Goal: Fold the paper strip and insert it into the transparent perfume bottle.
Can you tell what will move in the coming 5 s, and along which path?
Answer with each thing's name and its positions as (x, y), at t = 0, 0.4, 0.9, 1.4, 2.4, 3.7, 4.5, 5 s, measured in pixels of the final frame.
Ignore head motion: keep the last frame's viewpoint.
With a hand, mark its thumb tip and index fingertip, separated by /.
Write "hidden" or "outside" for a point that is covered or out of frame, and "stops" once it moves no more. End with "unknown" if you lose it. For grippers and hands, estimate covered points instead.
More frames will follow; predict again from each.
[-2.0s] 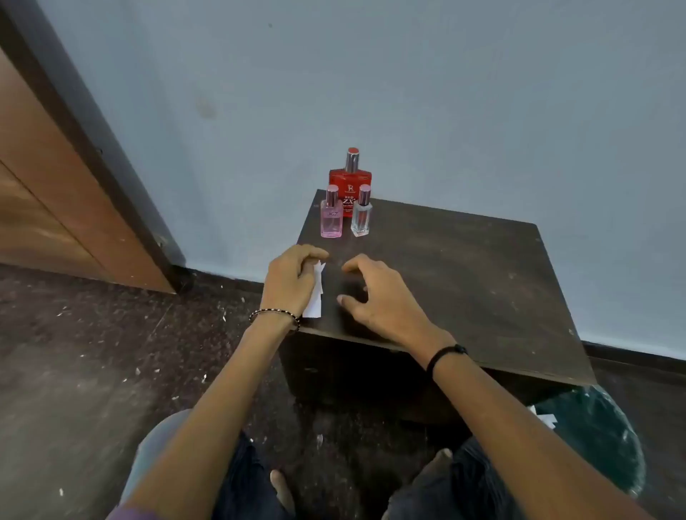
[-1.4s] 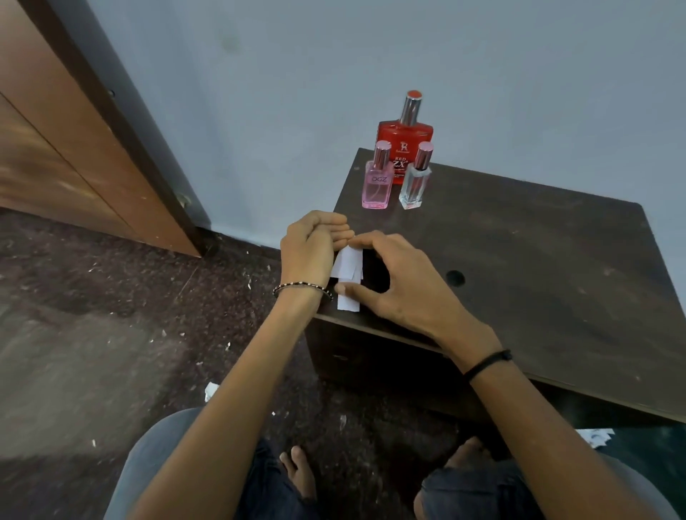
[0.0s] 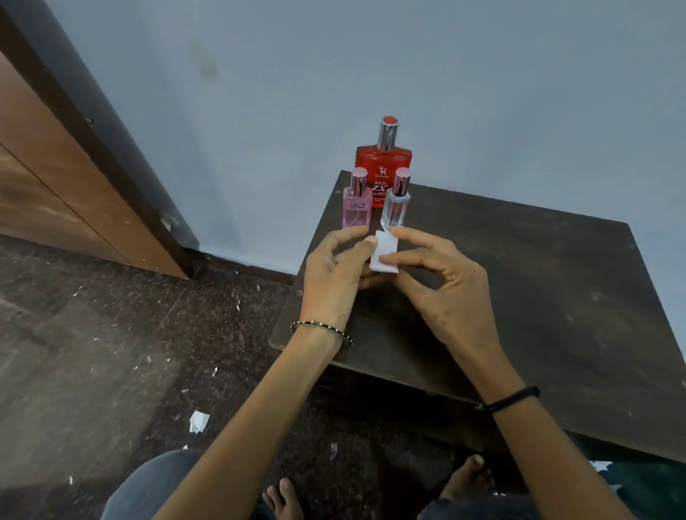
clear glass perfume bottle: (394, 209) (394, 209) (401, 209) (442, 258) (472, 262) (449, 271) (480, 266) (488, 263)
pink metallic cap of clear bottle: (401, 181) (401, 181) (409, 183) (442, 215) (398, 212) (412, 223) (408, 222) (413, 225)
short white paper strip: (384, 252) (387, 256) (390, 262) (412, 257) (422, 236) (431, 250) (439, 246) (437, 244)
left hand: (372, 243)/(367, 230) (374, 244)/(381, 236) (372, 247)/(384, 235) (402, 243)/(416, 235) (405, 212)/(415, 216) (426, 225)/(434, 236) (419, 228)/(428, 233) (426, 229)/(424, 227)
right hand: (395, 269)/(388, 255) (415, 234)/(425, 219) (388, 212)/(403, 206) (432, 255)/(430, 256) (485, 229)/(436, 232) (422, 267)/(437, 234) (454, 255)/(478, 222) (460, 260)/(491, 236)

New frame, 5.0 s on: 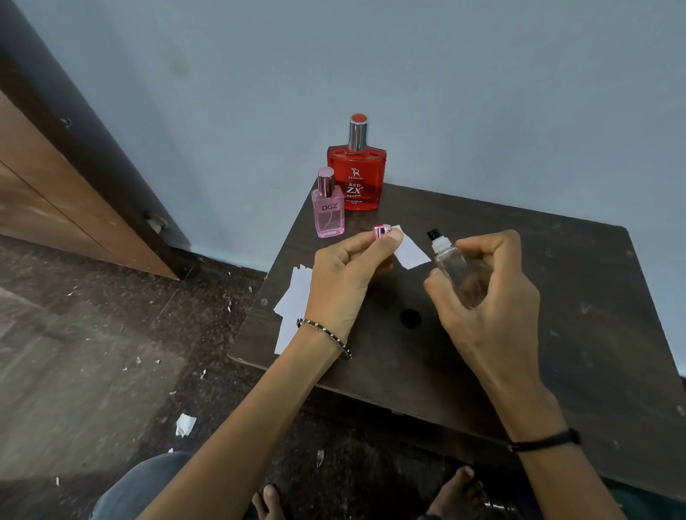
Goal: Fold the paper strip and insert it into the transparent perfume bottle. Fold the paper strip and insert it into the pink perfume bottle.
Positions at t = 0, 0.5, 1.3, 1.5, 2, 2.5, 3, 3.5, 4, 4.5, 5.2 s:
clear glass perfume bottle: (459, 274) (433, 285) (412, 275) (406, 281) (414, 276) (452, 267) (491, 239) (442, 202) (444, 206) stops
pink metallic cap of clear bottle: (382, 231) (367, 224) (363, 223) (364, 224) (386, 229) (436, 216) (504, 192) (452, 165) (455, 177) stops
short white paper strip: (409, 251) (395, 249) (397, 236) (400, 239) (418, 238) (424, 260) (432, 246) stops
left hand: (396, 235)/(397, 233) (381, 229)/(393, 231) (373, 224)/(389, 229) (372, 224)/(391, 228) (396, 226)/(416, 239) (394, 213)/(425, 234) (423, 241)/(423, 223) (434, 235)/(418, 225) (415, 224)/(413, 222) (394, 238)/(395, 235) (270, 248)/(278, 248)
right hand: (428, 270)/(461, 244) (403, 289)/(427, 262) (413, 267)/(419, 249) (409, 271)/(411, 252) (426, 255)/(426, 257) (451, 261)/(452, 241) (480, 237)/(502, 210) (431, 199)/(454, 181) (435, 212)/(454, 191) (432, 263)/(460, 237) (266, 350)/(287, 275)

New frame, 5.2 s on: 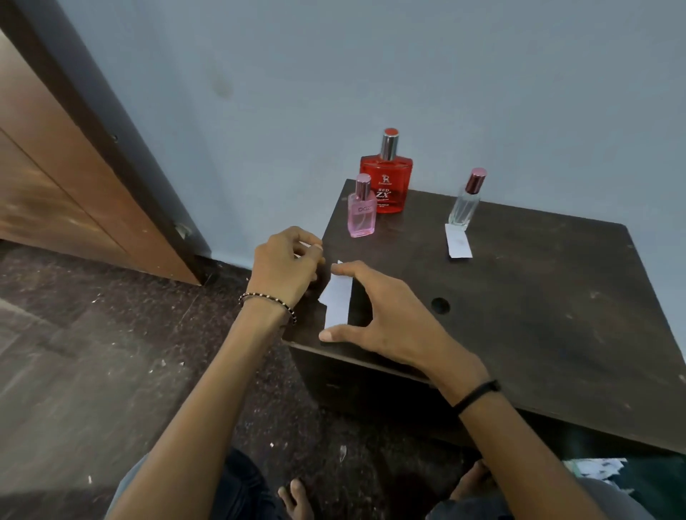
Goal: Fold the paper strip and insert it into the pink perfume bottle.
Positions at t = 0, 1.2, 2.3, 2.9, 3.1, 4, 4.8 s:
pink perfume bottle: (362, 214) (362, 214) (362, 214) (362, 212) (370, 214) (452, 262) (477, 263)
pink metallic cap of pink bottle: (363, 187) (363, 187) (363, 187) (364, 186) (372, 191) (434, 219) (410, 225)
long white paper strip: (339, 298) (374, 269) (378, 255) (380, 268) (381, 266) (412, 242) (420, 231)
left hand: (314, 245)/(320, 245) (333, 252)/(340, 258) (362, 241)/(343, 234) (348, 249)/(361, 247) (355, 244)/(365, 246) (405, 214)/(414, 234) (413, 208)/(417, 223)
right hand: (319, 332)/(331, 268) (368, 269)/(367, 266) (402, 246)/(394, 236) (344, 219)/(367, 198) (353, 221)/(371, 206) (430, 253)/(428, 245) (464, 247)/(443, 218)

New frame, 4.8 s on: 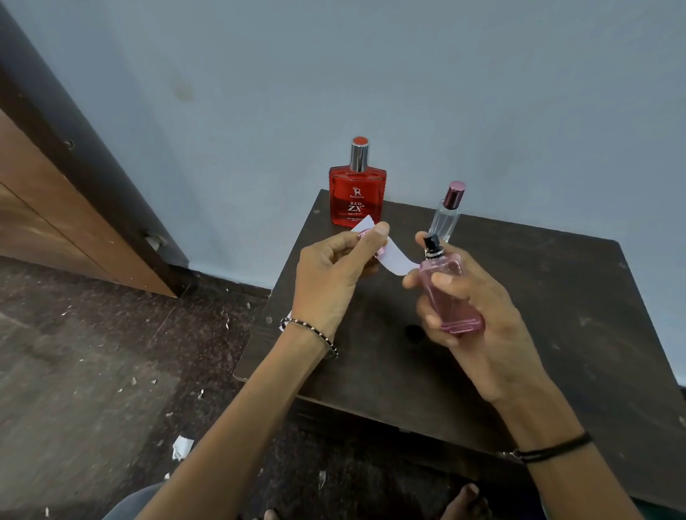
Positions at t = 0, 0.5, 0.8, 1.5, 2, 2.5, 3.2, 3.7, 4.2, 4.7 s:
pink perfume bottle: (450, 292) (446, 292) (425, 302) (427, 301) (445, 298) (450, 286) (401, 293) (407, 287) (415, 296) (529, 277)
pink metallic cap of pink bottle: (377, 247) (364, 241) (381, 256) (380, 261) (379, 253) (374, 247) (366, 240) (384, 253) (396, 257) (535, 222)
long white paper strip: (390, 252) (386, 265) (389, 269) (390, 274) (397, 267) (396, 263) (394, 252) (403, 251) (411, 253) (459, 301)
left hand: (381, 227)/(387, 243) (379, 234)/(379, 245) (391, 243)/(394, 256) (391, 248)/(393, 263) (392, 239)/(396, 252) (379, 230)/(388, 242) (363, 222)/(379, 236) (380, 229)/(394, 249) (398, 228)/(412, 250) (424, 272)/(447, 273)
right hand: (434, 275)/(414, 239) (410, 280)/(432, 242) (391, 301)/(402, 262) (394, 300)/(405, 262) (406, 293)/(427, 249) (413, 292)/(455, 252) (383, 302)/(416, 279) (392, 289)/(420, 281) (417, 290)/(431, 282) (538, 269)/(532, 250)

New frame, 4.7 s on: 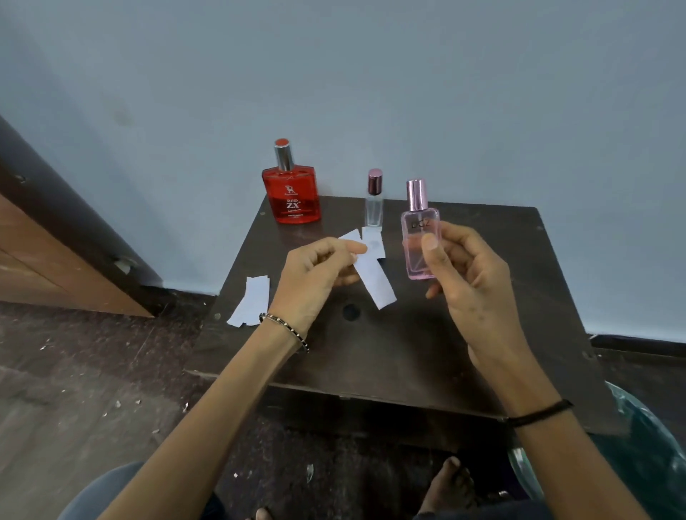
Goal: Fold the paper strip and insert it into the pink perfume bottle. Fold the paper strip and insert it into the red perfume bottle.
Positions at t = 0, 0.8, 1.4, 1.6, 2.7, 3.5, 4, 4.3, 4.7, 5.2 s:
pink perfume bottle: (421, 242) (469, 213) (444, 200) (438, 200) (426, 208) stops
pink metallic cap of pink bottle: (417, 194) (477, 170) (453, 164) (445, 168) (432, 180) stops
long white paper strip: (371, 272) (435, 263) (430, 254) (428, 252) (427, 249) (419, 255) stops
short white paper strip: (254, 300) (254, 300) (254, 300) (254, 300) (254, 300) (254, 300) (254, 300) (254, 298) (263, 277) (279, 252)
left hand: (351, 254)/(368, 251) (420, 249)/(420, 242) (415, 233)/(418, 224) (416, 232)/(415, 223) (408, 241)/(407, 233) (289, 276)/(304, 269) (219, 276)/(243, 263) (226, 273)/(248, 262) (230, 270)/(251, 260) (252, 254)/(266, 260)
right hand: (429, 235)/(428, 220) (469, 210)/(479, 199) (443, 202)/(454, 188) (436, 204)/(445, 193) (431, 234)/(441, 205) (321, 295)/(330, 268) (250, 323)/(256, 271) (242, 323)/(252, 278) (269, 280)/(261, 276) (281, 255)/(278, 246)

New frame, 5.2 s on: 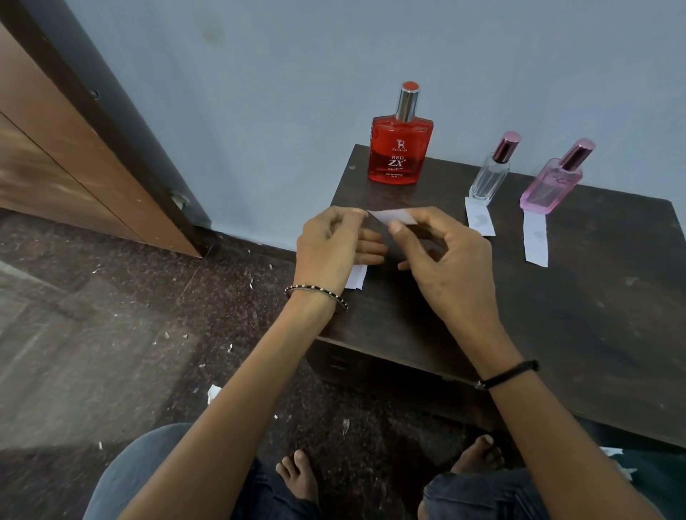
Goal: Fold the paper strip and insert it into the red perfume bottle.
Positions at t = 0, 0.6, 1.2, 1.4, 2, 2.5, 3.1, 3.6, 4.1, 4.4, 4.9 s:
red perfume bottle: (399, 151) (399, 151) (398, 157) (409, 172) (456, 272) (446, 272) (449, 281) (446, 261) (472, 270) (496, 267) (503, 271)
silver cap with red top: (407, 101) (407, 101) (407, 111) (421, 119) (446, 199) (427, 204) (428, 205) (419, 204) (405, 195) (413, 204) (422, 216)
short white paper strip: (392, 217) (377, 235) (381, 237) (381, 240) (419, 214) (438, 213) (440, 210) (433, 212) (417, 206) (424, 222) (445, 230)
left hand: (358, 214)/(367, 223) (373, 216)/(363, 220) (367, 218)/(375, 211) (363, 220)/(375, 214) (411, 181)/(429, 199) (437, 196)/(438, 226) (434, 192)/(424, 233) (429, 193)/(414, 246) (404, 173)/(400, 215) (415, 185)/(419, 209) (430, 199)/(426, 222)
right hand: (399, 221)/(394, 209) (404, 193)/(423, 170) (370, 161)/(404, 136) (379, 172)/(411, 145) (441, 255)/(443, 225) (424, 257)/(429, 235) (430, 258)/(419, 243) (413, 267)/(441, 232) (462, 246)/(447, 222) (505, 250)/(456, 218) (476, 261)/(491, 187)

